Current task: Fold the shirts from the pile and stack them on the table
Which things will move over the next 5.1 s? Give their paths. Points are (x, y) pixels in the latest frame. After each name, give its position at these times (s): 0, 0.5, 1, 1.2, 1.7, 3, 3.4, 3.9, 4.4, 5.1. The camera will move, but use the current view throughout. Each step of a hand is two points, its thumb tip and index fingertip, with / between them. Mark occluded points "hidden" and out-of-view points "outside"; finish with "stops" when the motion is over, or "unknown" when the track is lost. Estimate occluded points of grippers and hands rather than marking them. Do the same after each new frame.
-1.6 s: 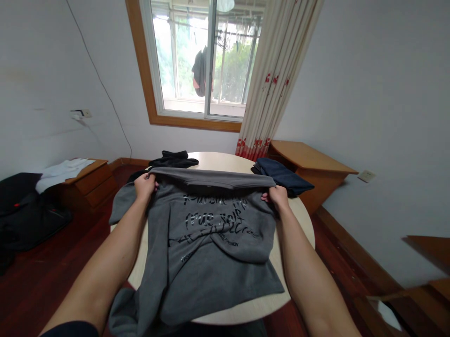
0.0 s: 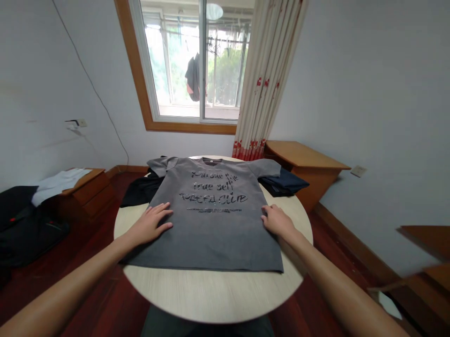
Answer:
gray printed T-shirt: (212, 208) (212, 207) (212, 208) (216, 213) (219, 219) stops
left hand: (171, 225)/(173, 215) (155, 219)/(149, 217) (152, 231)/(146, 220) (146, 245)/(144, 222) unknown
right hand: (263, 218)/(262, 213) (260, 219)/(264, 218) (266, 229)/(263, 225) (278, 235)/(279, 233) (253, 217)/(253, 206) (251, 198)/(255, 192) (258, 197)/(259, 194) (261, 203)/(264, 198) (251, 207)/(251, 200) (243, 193)/(245, 192)

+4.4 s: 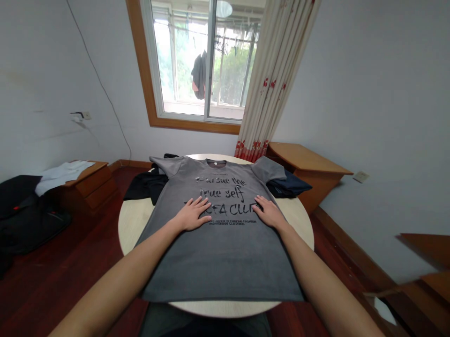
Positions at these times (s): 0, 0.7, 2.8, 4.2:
left hand: (212, 218)/(212, 204) (239, 300)/(256, 283) unknown
right hand: (253, 206)/(253, 199) (246, 192)/(248, 190) (237, 174)/(239, 172) (237, 175)/(239, 172)

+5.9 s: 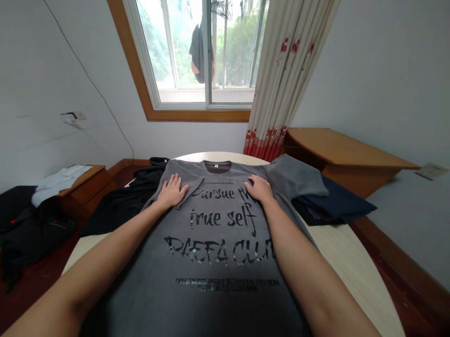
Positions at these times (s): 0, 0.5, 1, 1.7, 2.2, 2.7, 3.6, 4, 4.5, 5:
left hand: (188, 183)/(182, 175) (177, 186)/(169, 177) (166, 180)/(172, 183) (179, 187)/(180, 195) (185, 189)/(186, 194) stops
right hand: (245, 183)/(248, 179) (246, 182)/(248, 177) (294, 170)/(315, 166) (269, 162)/(269, 159) (262, 186)/(263, 183) (260, 180)/(268, 180) (242, 184)/(246, 178) (243, 206)/(250, 195) (242, 191)/(249, 189) (244, 180)/(252, 175)

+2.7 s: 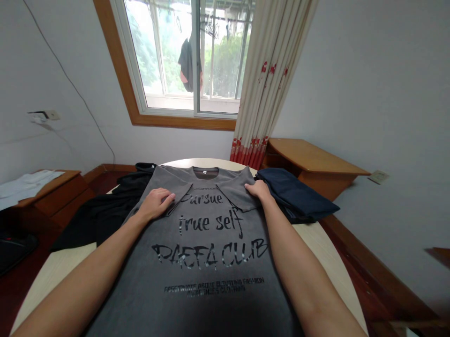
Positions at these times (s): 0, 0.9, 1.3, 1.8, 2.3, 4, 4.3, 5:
gray printed T-shirt: (208, 249) (207, 249) (207, 249) (208, 250) (206, 249) (199, 248) (200, 248) (202, 247)
left hand: (175, 195)/(174, 202) (175, 195)/(173, 203) (174, 194)/(173, 203) (174, 195)/(173, 203) (174, 195)/(174, 203) (155, 166)/(152, 169) unknown
right hand: (245, 185)/(253, 185) (229, 189)/(233, 183) (231, 210)/(237, 199) (229, 196)/(236, 193) (231, 186)/(239, 180) (229, 179)/(236, 175) (228, 178)/(235, 174) (224, 175)/(230, 171)

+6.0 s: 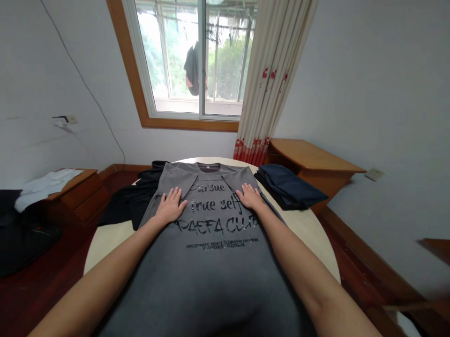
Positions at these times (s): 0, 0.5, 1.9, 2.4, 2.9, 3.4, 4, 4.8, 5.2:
gray printed T-shirt: (213, 236) (213, 236) (229, 236) (230, 239) (230, 239) (228, 237) (223, 231) (226, 230) (227, 230)
left hand: (185, 201)/(181, 191) (168, 225)/(163, 212) (219, 303)/(223, 279) (221, 325)/(224, 282) (192, 263)/(187, 251) (183, 219)/(179, 221) (191, 170)/(191, 163) (198, 166)/(195, 162) (201, 171)/(198, 166)
right hand: (237, 191)/(242, 185) (248, 213)/(254, 204) (254, 222)/(257, 213) (254, 221)/(257, 213) (236, 227)/(234, 223) (208, 249)/(207, 238) (210, 246)/(204, 240) (215, 246)/(208, 246) (216, 246)/(208, 246)

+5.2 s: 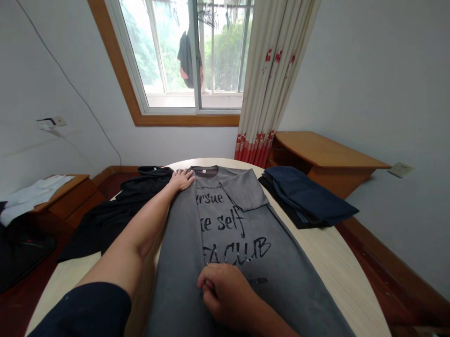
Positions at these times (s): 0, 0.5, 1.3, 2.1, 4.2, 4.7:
gray printed T-shirt: (225, 249) (225, 249) (225, 249) (231, 248) (220, 257) (216, 252)
left hand: (195, 177)/(193, 171) (196, 216)/(195, 201) outside outside outside outside
right hand: (209, 293)/(198, 292) (205, 268)/(201, 272) (217, 275)/(215, 273) (305, 295)/(311, 292) unknown

